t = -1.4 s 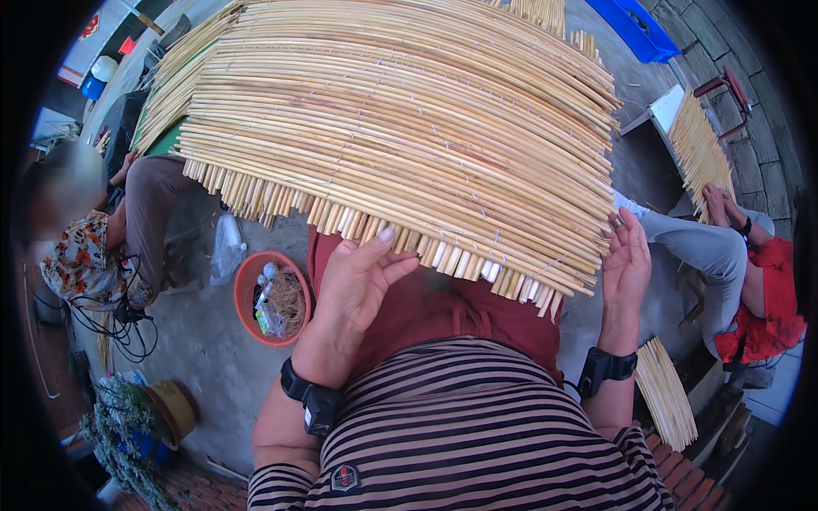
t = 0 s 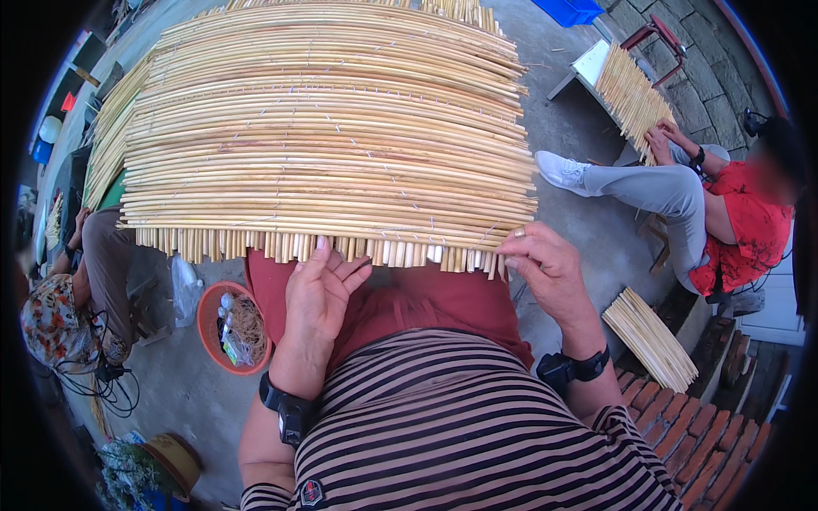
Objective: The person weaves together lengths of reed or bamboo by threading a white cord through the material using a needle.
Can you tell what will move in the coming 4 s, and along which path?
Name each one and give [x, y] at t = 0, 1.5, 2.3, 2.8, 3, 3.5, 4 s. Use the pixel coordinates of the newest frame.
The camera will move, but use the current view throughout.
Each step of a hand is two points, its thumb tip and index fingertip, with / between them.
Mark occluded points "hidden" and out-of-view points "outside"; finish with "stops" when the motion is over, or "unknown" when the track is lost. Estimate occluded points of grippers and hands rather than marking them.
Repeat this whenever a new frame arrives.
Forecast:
woven reed mat: [332, 138] [337, 135] [416, 123] [619, 169] [442, 126] [369, 163] [379, 166]
white cord: hidden hidden hidden [546, 389] [437, 250] [402, 212] [402, 218]
left hand: [318, 239]/[336, 232] [341, 280]/[341, 244] [376, 423]/[441, 396] [535, 248]/[525, 243] [389, 133]/[381, 105] [378, 159]/[374, 144] [383, 164]/[379, 149]
right hand: [512, 270]/[506, 263] [391, 281]/[377, 274] [458, 354]/[438, 298] [576, 293]/[507, 286] [427, 155]/[415, 175] [387, 171]/[386, 182] [395, 175]/[399, 193]

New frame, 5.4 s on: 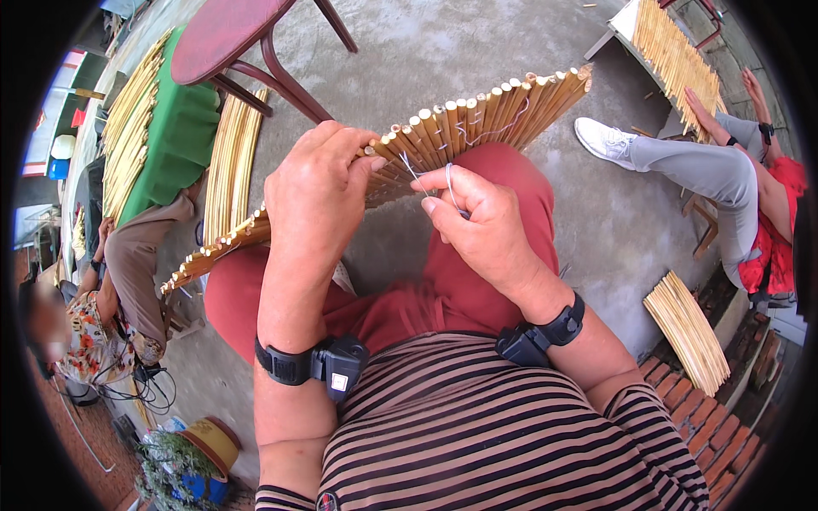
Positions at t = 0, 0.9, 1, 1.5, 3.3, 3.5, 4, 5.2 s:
woven reed mat: [390, 172] [385, 172] [381, 166] [351, 167] [341, 156] [340, 153] [328, 159] [347, 155]
white cord: [449, 181] [449, 181] [453, 182] [432, 217] [425, 221] [423, 213] [429, 215] [418, 213]
left hand: [367, 161]/[364, 138] [368, 161]/[366, 146] [365, 170]/[364, 155] [357, 208]/[360, 180] [358, 195]/[360, 168] [356, 192]/[356, 165] [368, 197]/[368, 171] [375, 205]/[356, 165]
right hand: [429, 204]/[419, 189] [426, 198]/[417, 187] [433, 200]/[420, 191] [416, 229]/[399, 225] [407, 229]/[396, 219] [403, 220]/[392, 213] [406, 226]/[394, 218] [395, 216]/[382, 212]

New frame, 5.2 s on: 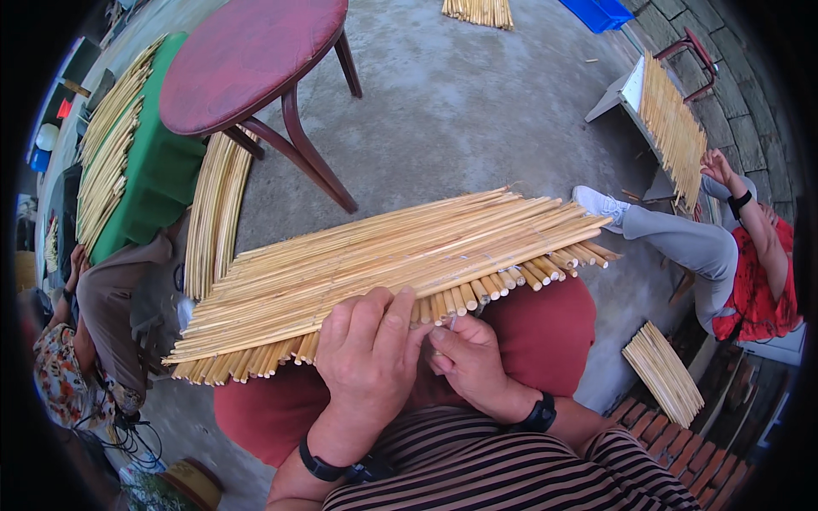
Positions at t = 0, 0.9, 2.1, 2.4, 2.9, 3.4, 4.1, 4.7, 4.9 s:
woven reed mat: [390, 271] [383, 276] outside [323, 226] [316, 237] [294, 245] [307, 269] [309, 277] [290, 274]
white cord: [451, 323] hidden hidden hidden [457, 344] [457, 344] [457, 344] [445, 353] [444, 390]
left hand: [418, 325]/[406, 290] [417, 327]/[408, 296] outside [390, 397]/[402, 394] [373, 372]/[385, 353] [392, 360]/[398, 340] [388, 355]/[394, 332] [389, 358]/[393, 337] [388, 352]/[394, 329]
right hand: [431, 328]/[415, 320] [433, 317]/[421, 319] [602, 350]/[565, 322] [538, 263]/[499, 252] [569, 340]/[573, 319] [411, 344]/[421, 340] [482, 369]/[499, 344] [415, 359]/[423, 362] [429, 439]/[442, 438]

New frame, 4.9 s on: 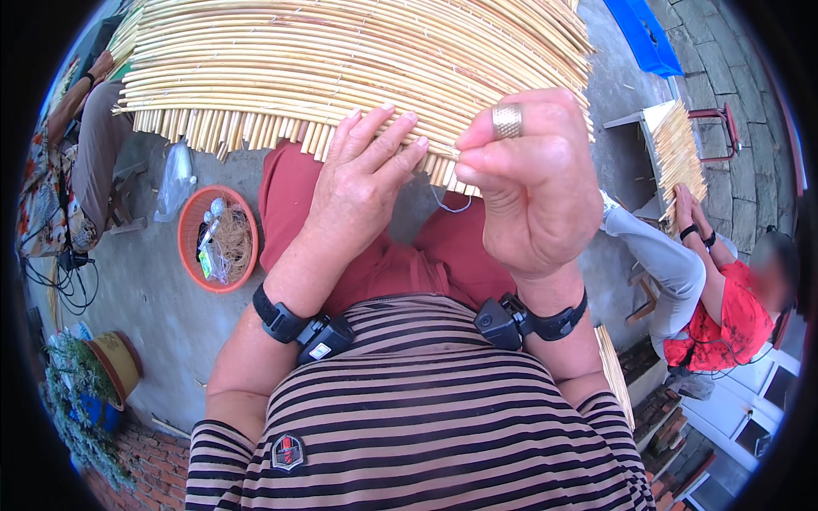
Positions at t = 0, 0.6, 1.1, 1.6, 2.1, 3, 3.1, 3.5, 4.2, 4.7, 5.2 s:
woven reed mat: [358, 64] [364, 61] [363, 73] [404, 41] [458, 37] [388, 54] [375, 52] [370, 61] [356, 72] [362, 43] [378, 46]
white cord: [452, 207] [467, 168] [482, 128] [479, 132] [448, 80] [483, 96] [493, 99] [517, 107] [492, 116] [481, 122] [526, 216]
long metal needle: hidden hidden [637, 131] [527, 113] [445, 38] hidden hidden hidden hidden hidden hidden
left hand: [401, 175]/[422, 143] [401, 185]/[423, 149] [403, 173]/[424, 143] [434, 164]/[444, 158] [451, 37]/[447, 54] [387, 137]/[419, 176] [401, 136]/[422, 173] [410, 135]/[441, 150] [430, 146]/[437, 140] [384, 128]/[400, 125] [381, 132]/[393, 126]
right hand: [472, 158]/[487, 154] [435, 162]/[446, 157] [582, 129]/[594, 109] [546, 100]/[534, 109] [490, 99]/[484, 108] [457, 147]/[442, 126] [452, 150]/[456, 143] [463, 159]/[475, 165] [455, 152]/[476, 171] [458, 183]/[472, 192] [588, 279]/[590, 282]

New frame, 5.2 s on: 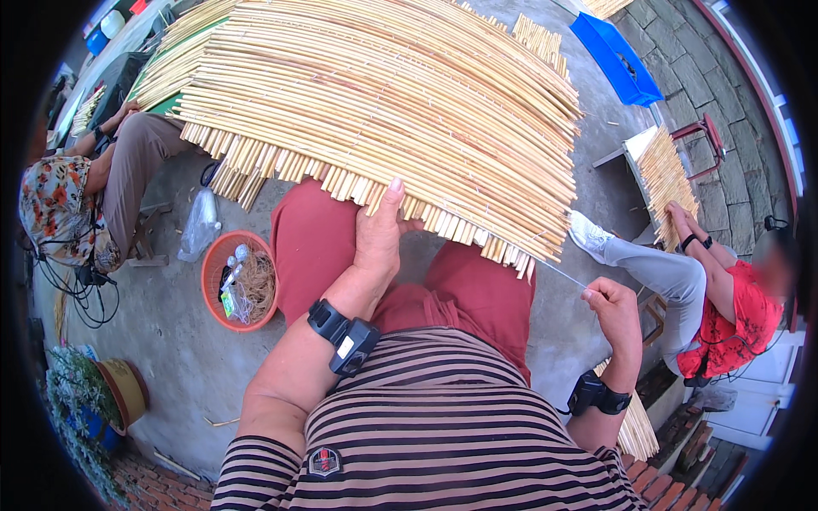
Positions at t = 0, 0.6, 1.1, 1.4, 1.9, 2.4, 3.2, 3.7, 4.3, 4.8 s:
woven reed mat: [390, 109] [399, 114] [400, 126] [399, 127] [395, 124] [390, 123] stops
white cord: [524, 252] [541, 248] [544, 239] [539, 236] [447, 219] [442, 217] [438, 217] [437, 217] [435, 216] hidden
left hand: [395, 178]/[404, 175] [399, 185]/[410, 194] [400, 186]/[411, 196] [401, 187]/[410, 202] [401, 189]/[407, 205] [401, 187]/[408, 206] [402, 188]/[409, 207] [401, 189]/[410, 207] [419, 222]/[419, 216] [419, 223]/[414, 219]
right hand: [585, 296]/[587, 298] [625, 285]/[625, 287] [651, 280]/[649, 280] [655, 259]/[647, 257] [464, 222]/[466, 214] [462, 218]/[454, 215] [458, 213]/[448, 209] [451, 205]/[451, 208] [451, 195]/[450, 201] [443, 205]/[448, 202]

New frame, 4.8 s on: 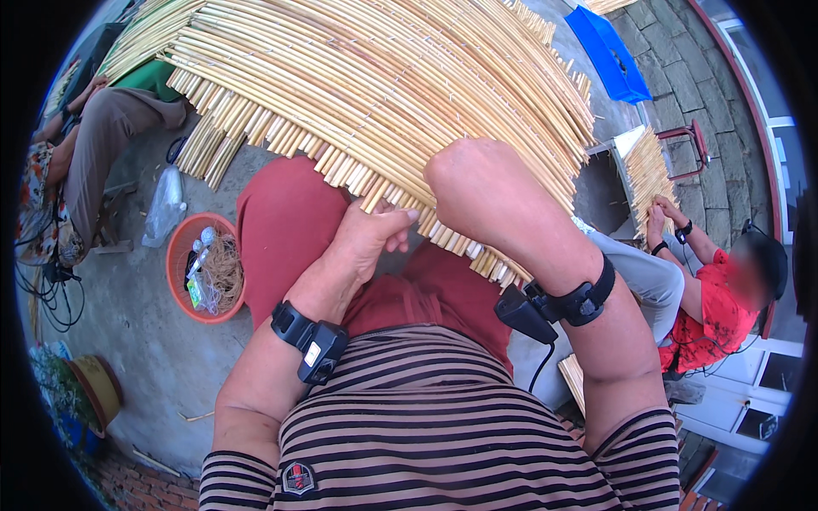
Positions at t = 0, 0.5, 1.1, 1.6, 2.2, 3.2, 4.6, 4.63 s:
woven reed mat: [387, 100] [388, 99] [383, 99] [381, 98] [385, 86] [644, 87] [419, 87] [422, 85]
left hand: [415, 214]/[409, 209] [415, 212]/[412, 211] [421, 211]/[412, 218] [423, 213]/[415, 219] [419, 210]/[414, 222] [529, 286]/[566, 221] [430, 157]/[444, 109] [434, 153]/[448, 102]
right hand: [449, 199]/[454, 196] [452, 193]/[455, 190] [460, 194]/[458, 194] [455, 199]/[454, 198] [434, 255]/[470, 170] [655, 266]/[654, 225] [437, 247]/[425, 241] [434, 264]/[426, 261]

